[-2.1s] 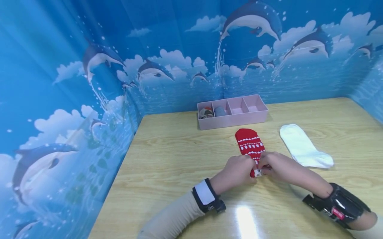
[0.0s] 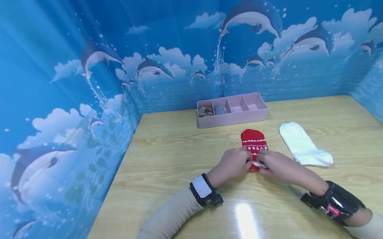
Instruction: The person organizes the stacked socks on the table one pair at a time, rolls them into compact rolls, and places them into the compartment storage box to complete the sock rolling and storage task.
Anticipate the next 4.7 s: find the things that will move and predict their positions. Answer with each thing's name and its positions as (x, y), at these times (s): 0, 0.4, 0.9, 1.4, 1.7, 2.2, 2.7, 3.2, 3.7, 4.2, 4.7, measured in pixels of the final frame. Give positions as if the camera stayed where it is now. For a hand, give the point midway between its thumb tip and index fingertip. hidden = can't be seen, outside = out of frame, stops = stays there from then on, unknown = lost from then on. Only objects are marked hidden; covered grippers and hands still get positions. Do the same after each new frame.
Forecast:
left hand: (251, 165) (250, 168) (244, 172) (247, 169) (245, 169) (248, 169) (246, 169) (247, 167) (248, 169) (251, 164) (249, 168)

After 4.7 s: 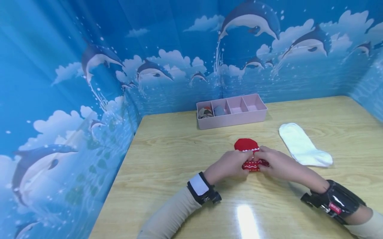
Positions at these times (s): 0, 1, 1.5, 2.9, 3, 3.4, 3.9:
red patterned pair of socks: (250, 152) (250, 155) (249, 157) (251, 159) (250, 159) (250, 159) (252, 162)

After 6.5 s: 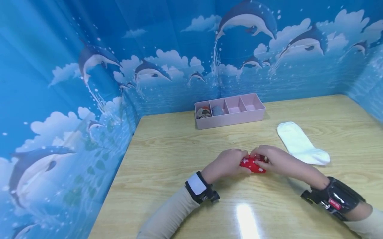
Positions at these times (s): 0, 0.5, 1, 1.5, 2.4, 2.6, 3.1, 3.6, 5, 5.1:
red patterned pair of socks: (253, 164) (252, 163) (252, 162) (251, 162) (250, 161) (251, 163) (250, 162) (251, 163) (243, 92) (241, 93)
left hand: (249, 166) (248, 165) (247, 164) (246, 163) (246, 162) (247, 163) (246, 161) (247, 163) (197, 109) (196, 112)
right hand: (253, 163) (252, 166) (253, 165) (252, 162) (253, 164) (253, 164) (251, 162) (251, 165) (247, 99) (245, 101)

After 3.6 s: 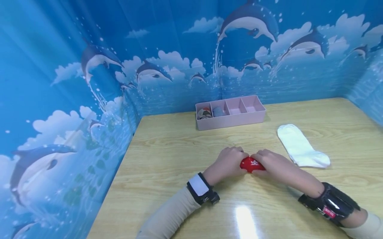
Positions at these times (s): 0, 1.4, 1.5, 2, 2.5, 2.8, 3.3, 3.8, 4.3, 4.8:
red patterned pair of socks: (251, 164) (244, 93) (242, 94) (232, 105) (231, 109) (232, 108) (230, 108) (231, 108) (232, 110) (233, 110)
left hand: (247, 165) (198, 110) (197, 113) stops
right hand: (251, 166) (248, 101) (246, 102) (236, 110) (236, 112) (236, 113) (237, 113) (236, 113) (237, 112) (240, 111)

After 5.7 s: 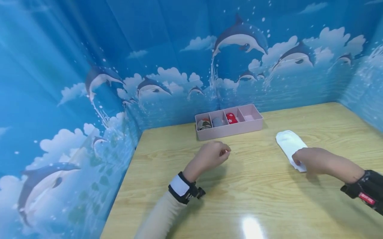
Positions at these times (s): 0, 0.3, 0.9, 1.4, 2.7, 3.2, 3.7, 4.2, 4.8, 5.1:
white pair of socks: (294, 147) (290, 145) (254, 154) (253, 151) stops
left hand: (229, 152) (235, 162) (248, 176) (255, 179) (253, 175) (254, 176) (253, 173) (253, 172) (248, 175) (253, 177)
right hand: (304, 170) (292, 167) (255, 178) (255, 175) (263, 180) (260, 172) (262, 170) (262, 171) (260, 177) (259, 175)

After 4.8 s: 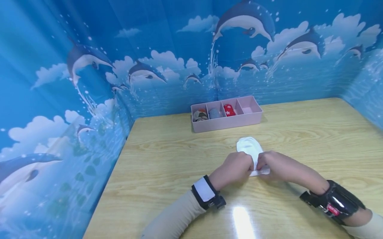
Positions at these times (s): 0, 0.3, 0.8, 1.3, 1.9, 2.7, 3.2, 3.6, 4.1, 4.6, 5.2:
left hand: (245, 172) (250, 175) (249, 171) (249, 174) (250, 170) (252, 169) (249, 171) (249, 168) (253, 172) (251, 170) (251, 170)
right hand: (258, 175) (257, 173) (258, 169) (259, 172) (258, 169) (259, 168) (259, 170) (262, 172) (262, 166) (261, 167) (261, 172)

